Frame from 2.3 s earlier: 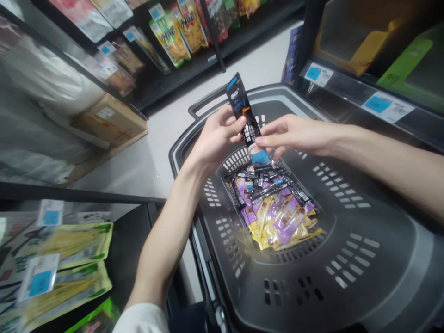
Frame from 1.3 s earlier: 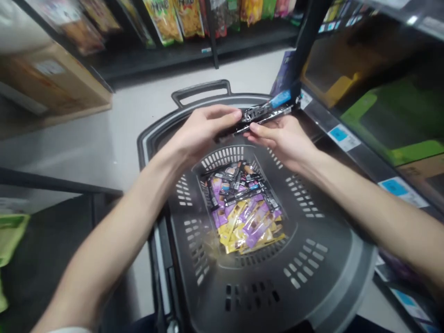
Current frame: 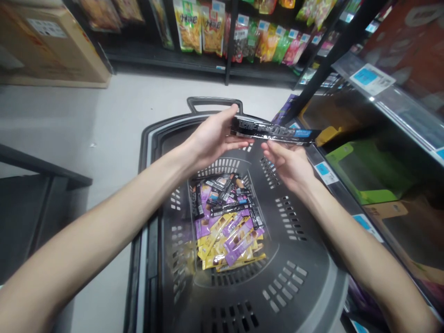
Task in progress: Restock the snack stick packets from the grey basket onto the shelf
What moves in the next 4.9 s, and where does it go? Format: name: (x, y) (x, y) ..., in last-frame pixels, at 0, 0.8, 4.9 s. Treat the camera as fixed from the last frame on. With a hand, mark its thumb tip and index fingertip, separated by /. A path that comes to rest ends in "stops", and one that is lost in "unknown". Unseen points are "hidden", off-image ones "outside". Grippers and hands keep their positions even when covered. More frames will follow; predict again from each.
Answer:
left hand: (244, 110)/(251, 120) (248, 124)/(244, 113) unknown
right hand: (265, 141)/(271, 141) (305, 115)/(280, 125) (330, 164)/(316, 165)

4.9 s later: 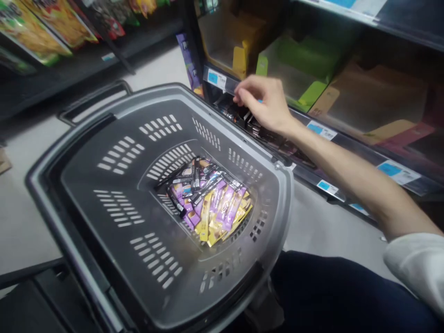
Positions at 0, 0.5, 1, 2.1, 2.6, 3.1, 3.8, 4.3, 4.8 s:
purple stick packet: hidden hidden hidden (172, 178) (169, 173) (146, 146) (148, 164) (153, 168) (156, 170)

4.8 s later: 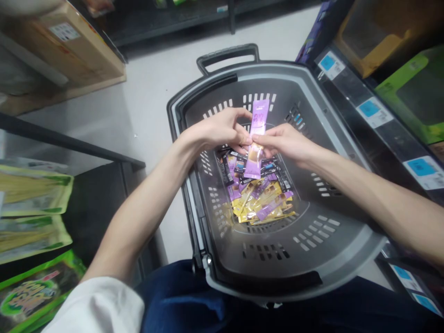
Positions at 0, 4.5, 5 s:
purple stick packet: (257, 139) hidden (255, 157)
right hand: (248, 138)/(257, 150) (268, 181)/(270, 177) unknown

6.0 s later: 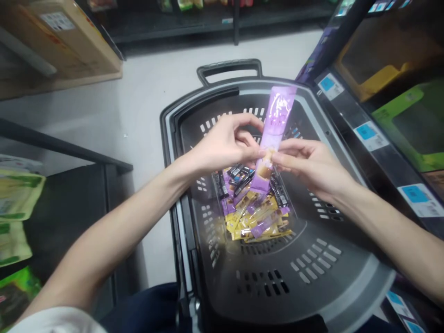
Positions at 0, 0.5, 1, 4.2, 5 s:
purple stick packet: (273, 140) (267, 147) (260, 146) (276, 151) (281, 150)
left hand: (270, 157)/(267, 137) (268, 174)/(267, 156) unknown
right hand: (270, 159)/(271, 150) (264, 170)/(269, 162) (260, 171)/(260, 162) (261, 161)/(278, 151) (264, 160)/(266, 155)

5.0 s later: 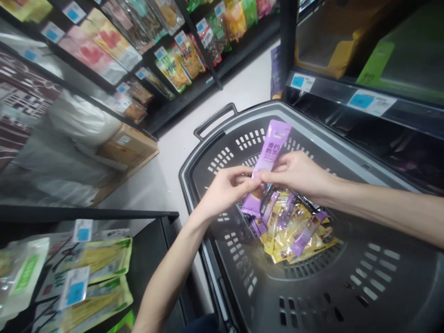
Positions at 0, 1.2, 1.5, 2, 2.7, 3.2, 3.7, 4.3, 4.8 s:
purple stick packet: (266, 167) (261, 171) (261, 169) (261, 164) (266, 158) (266, 154) (260, 156) (259, 163) (267, 138)
left hand: (264, 182)/(264, 175) (261, 181)/(255, 163) (261, 177)/(256, 159) (265, 192)/(255, 159) (269, 192)/(259, 161) (265, 192)/(258, 164) (262, 178)/(265, 174) (255, 171)/(256, 171) (247, 160)/(244, 149)
right hand: (251, 183)/(256, 176) (254, 180)/(251, 175) (252, 182)/(252, 176) (257, 174)/(255, 175) (259, 167)/(261, 169) (270, 169)/(261, 161) (256, 173)/(261, 163) (250, 187)/(257, 175) (259, 150)/(277, 153)

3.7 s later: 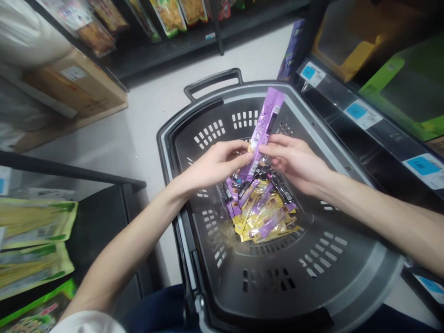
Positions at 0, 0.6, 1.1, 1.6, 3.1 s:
purple stick packet: (262, 135) (259, 141) (274, 117) (276, 119) (272, 122)
left hand: (259, 157)/(260, 156) (252, 149)/(252, 150) (245, 135)/(244, 123) (242, 127)/(237, 119) (249, 135)/(244, 128)
right hand: (254, 151)/(260, 143) (246, 164)/(253, 154) (263, 128)/(278, 136) (258, 129)/(273, 128) (258, 129)/(272, 132)

